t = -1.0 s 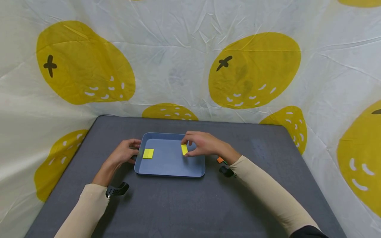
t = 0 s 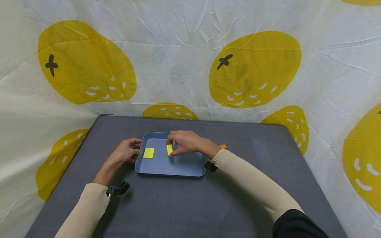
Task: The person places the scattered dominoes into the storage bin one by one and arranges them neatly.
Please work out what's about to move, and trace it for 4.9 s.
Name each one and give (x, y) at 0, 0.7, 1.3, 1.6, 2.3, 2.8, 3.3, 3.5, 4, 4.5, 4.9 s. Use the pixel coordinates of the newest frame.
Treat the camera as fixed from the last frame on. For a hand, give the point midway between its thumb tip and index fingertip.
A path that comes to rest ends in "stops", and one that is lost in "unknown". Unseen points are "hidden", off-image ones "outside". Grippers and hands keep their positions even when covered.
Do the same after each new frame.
yellow domino: (170, 149) (162, 152) (158, 153) stops
right hand: (172, 152) (164, 155) (161, 155) (160, 155) (158, 155) (160, 152) (166, 151) (169, 151) (180, 151) (194, 148) (206, 147)

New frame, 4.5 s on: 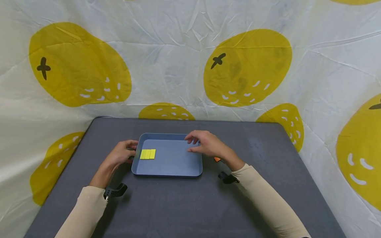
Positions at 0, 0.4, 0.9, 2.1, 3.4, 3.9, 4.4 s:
right hand: (190, 147) (202, 146) (214, 151) (219, 160) (217, 165) (217, 164) (214, 161)

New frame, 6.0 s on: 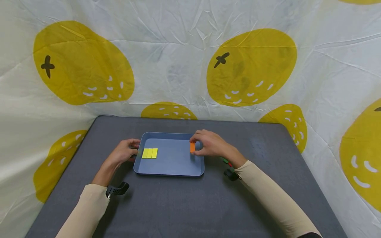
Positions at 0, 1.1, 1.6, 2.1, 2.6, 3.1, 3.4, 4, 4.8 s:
orange domino: (192, 147) (172, 148) (166, 150) (161, 152) stops
right hand: (196, 150) (175, 150) (168, 152) (164, 154) (162, 154) (162, 152) (167, 149) (179, 146) (197, 142)

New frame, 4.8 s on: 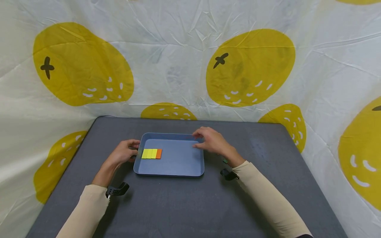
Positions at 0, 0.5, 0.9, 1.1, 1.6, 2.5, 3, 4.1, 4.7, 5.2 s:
orange domino: (220, 146) (220, 146) (220, 146) (220, 146) (219, 146) (218, 146) (217, 146) (214, 144) (209, 142) (204, 143)
right hand: (197, 143) (209, 142) (215, 144) (218, 144) (223, 146) (222, 147) (221, 147) (217, 145) (212, 144) (207, 144)

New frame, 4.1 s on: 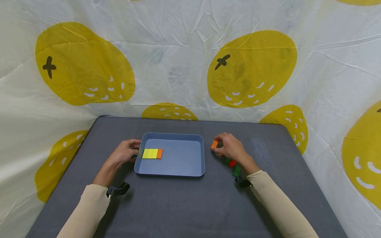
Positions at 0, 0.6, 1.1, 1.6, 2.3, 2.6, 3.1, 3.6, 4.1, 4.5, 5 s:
orange domino: (214, 145) (210, 143) (205, 144) (197, 144) (183, 148) (177, 150) (169, 152) (165, 153) stops
right hand: (218, 146) (213, 145) (208, 145) (200, 146) (186, 150) (179, 151) (171, 153) (168, 154) (166, 155) (172, 150) (183, 145)

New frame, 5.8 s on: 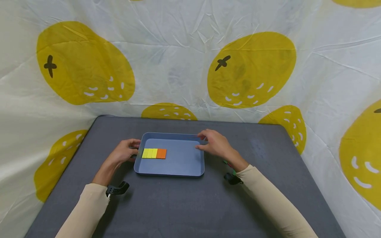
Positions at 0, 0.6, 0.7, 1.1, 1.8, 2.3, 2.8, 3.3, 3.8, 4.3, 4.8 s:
orange domino: hidden hidden hidden hidden (223, 152) (223, 152) (223, 152) (222, 151) (220, 150) (217, 150) (215, 148)
right hand: (200, 143) (214, 144) (215, 145) (222, 148) (226, 152) (226, 152) (226, 154) (225, 152) (224, 152) (221, 151) (217, 150)

